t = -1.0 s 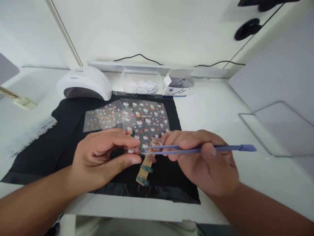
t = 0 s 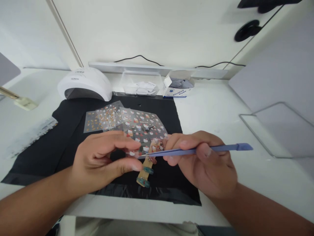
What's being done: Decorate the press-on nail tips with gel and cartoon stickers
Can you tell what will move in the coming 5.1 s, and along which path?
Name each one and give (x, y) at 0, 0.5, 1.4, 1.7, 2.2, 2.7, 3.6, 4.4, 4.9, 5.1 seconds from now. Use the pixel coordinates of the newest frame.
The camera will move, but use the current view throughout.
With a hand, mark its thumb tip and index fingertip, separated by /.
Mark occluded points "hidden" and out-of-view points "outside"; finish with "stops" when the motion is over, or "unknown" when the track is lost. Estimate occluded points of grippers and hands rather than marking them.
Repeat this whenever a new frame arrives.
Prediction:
purple tweezers: (195, 151) (191, 147) (186, 145) (185, 145) (187, 148) (188, 147) (184, 142) (195, 126) (190, 126) (191, 125)
Hello Kitty sticker sheet: (144, 131) (142, 131) (141, 131) (140, 131) (141, 131) (141, 131) (139, 129) (128, 122) stops
wooden strip with press-on nail tips: (147, 167) (147, 167) (147, 167) (147, 167) (147, 167) (147, 167) (147, 167) (147, 167) (153, 171) (152, 172)
tiny red cartoon sticker: hidden hidden hidden hidden hidden hidden (142, 145) (155, 137) stops
left hand: (146, 162)/(147, 149) (145, 160)/(144, 151) (143, 154)/(142, 153) (141, 154)/(141, 151) (141, 156)/(142, 151) (141, 153)/(142, 149) (138, 154)/(140, 150) (108, 112)/(106, 95) (137, 187)/(126, 175) (141, 181)/(129, 178)
right hand: (202, 141)/(182, 146) (202, 135)/(180, 144) (195, 132)/(178, 140) (194, 133)/(178, 140) (198, 137)/(177, 146) (195, 138)/(176, 143) (192, 131)/(177, 136) (191, 115)/(183, 120) (185, 116)/(177, 120) (187, 115)/(179, 119)

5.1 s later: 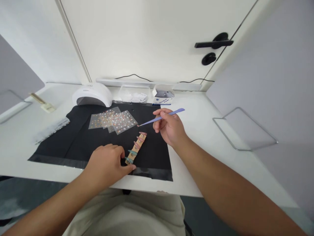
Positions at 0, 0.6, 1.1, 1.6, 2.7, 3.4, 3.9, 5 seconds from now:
purple tweezers: (161, 117) (156, 124) (147, 132) (145, 132) (145, 133) (146, 131) (150, 129) (152, 126)
wooden strip with press-on nail tips: (136, 149) (118, 146) (122, 145) (121, 145) (124, 141) (125, 142) (122, 141) (122, 141)
tiny red cartoon sticker: (137, 126) (138, 139) (132, 150) (130, 150) (131, 149) (130, 147) (131, 146) (129, 138)
left hand: (130, 163)/(122, 161) (102, 140)/(107, 140) (108, 135)/(116, 135) (106, 132)/(115, 131) (121, 149)/(128, 151) (118, 145)/(128, 144) (114, 139)/(115, 138) (101, 117)/(101, 114)
right hand: (158, 111)/(155, 114) (152, 119)/(149, 122) (143, 128)/(140, 131) (141, 128)/(139, 131) (141, 129)/(139, 133) (142, 127)/(140, 131) (147, 122)/(145, 129) (154, 122)/(148, 126)

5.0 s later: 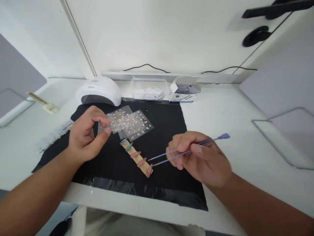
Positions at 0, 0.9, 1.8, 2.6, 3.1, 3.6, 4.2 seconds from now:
purple tweezers: (187, 151) (179, 150) (172, 146) stops
wooden strip with press-on nail tips: (136, 157) (136, 157) (141, 162) (142, 163) (143, 164) (144, 165) (147, 166)
left hand: (109, 127)/(109, 125) (119, 137)/(124, 137) (133, 171)/(147, 175) (136, 174)/(149, 175) (136, 176)/(148, 176) (137, 176)/(149, 176) (140, 175)/(153, 174)
right hand: (190, 143)/(181, 149) (170, 143)/(168, 153) (161, 143)/(159, 148) (161, 143)/(161, 148) (161, 144)/(160, 148) (161, 144)/(160, 149) (164, 143)/(165, 150)

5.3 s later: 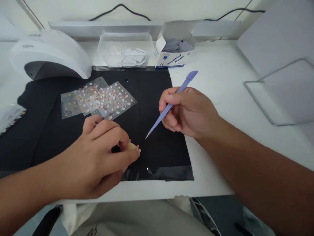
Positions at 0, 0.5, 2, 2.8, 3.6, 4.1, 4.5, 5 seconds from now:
purple tweezers: (171, 105) (174, 101) (175, 100) (184, 86) (185, 85) (157, 91) (158, 90) (166, 85)
Hello Kitty sticker sheet: (115, 101) (115, 101) (115, 101) (118, 98) (117, 98) (118, 98) (118, 89) (123, 88)
wooden strip with press-on nail tips: (130, 146) (132, 147) (124, 136) (124, 139) stops
left hand: (121, 156)/(139, 155) (121, 157)/(141, 156) (104, 138)/(124, 122) (112, 110)/(110, 88) (109, 108)/(111, 90) (108, 105)/(112, 91) (109, 104)/(114, 91) (114, 107)/(123, 77)
right hand: (162, 100)/(164, 108) (164, 96)/(167, 105) (167, 93)/(169, 103) (186, 72)/(181, 84) (190, 68)/(182, 82) (154, 78)/(147, 89) (154, 75)/(146, 90) (168, 72)/(159, 86)

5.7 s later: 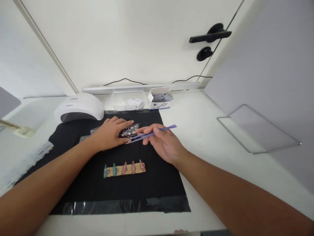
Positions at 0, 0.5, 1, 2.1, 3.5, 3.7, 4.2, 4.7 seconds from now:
purple tweezers: (151, 134) (151, 134) (160, 138) (164, 142) (159, 145) (159, 144) (162, 143) (162, 145)
Hello Kitty sticker sheet: (128, 132) (131, 136) (127, 144) (121, 131) (129, 138) (130, 138) (132, 140) (134, 138)
left hand: (129, 139)/(133, 122) (133, 144)/(137, 126) (118, 125)/(119, 110) (122, 155)/(117, 131) (125, 160)/(131, 145) (125, 163)/(131, 145) (122, 165)/(122, 143) (120, 155)/(124, 143)
right hand: (153, 126)/(146, 133) (149, 127)/(143, 135) (161, 130)/(152, 137) (176, 130)/(161, 140) (168, 136)/(154, 143) (167, 136)/(155, 142) (168, 135)/(155, 141) (168, 138)/(155, 144)

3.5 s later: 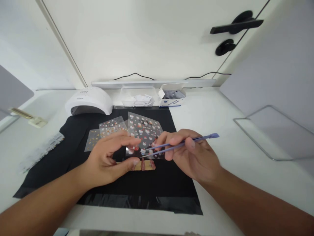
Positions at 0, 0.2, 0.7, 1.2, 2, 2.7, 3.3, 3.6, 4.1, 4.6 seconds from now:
purple tweezers: (179, 145) (178, 144) (181, 143) (181, 145) (182, 150) (185, 145) (190, 144) (192, 148) (193, 151) (195, 151)
Hello Kitty sticker sheet: (145, 135) (146, 136) (149, 137) (149, 135) (149, 140) (149, 142) (151, 148) (149, 150) (148, 151) (145, 150)
left hand: (137, 158)/(145, 143) (137, 161)/(146, 143) (135, 162)/(136, 140) (132, 152)/(137, 140) (133, 146)/(133, 130) (131, 147)/(136, 134) (131, 145)/(131, 126) (130, 143)/(131, 129) (129, 144)/(131, 132) (127, 142)/(127, 133)
right hand: (189, 136)/(173, 143) (188, 136)/(173, 141) (190, 134)/(173, 140) (190, 138)/(173, 143) (191, 148)/(171, 154) (197, 139)/(177, 143) (198, 139)/(177, 143) (196, 147)/(175, 148) (199, 151)/(175, 152) (197, 149)/(176, 149)

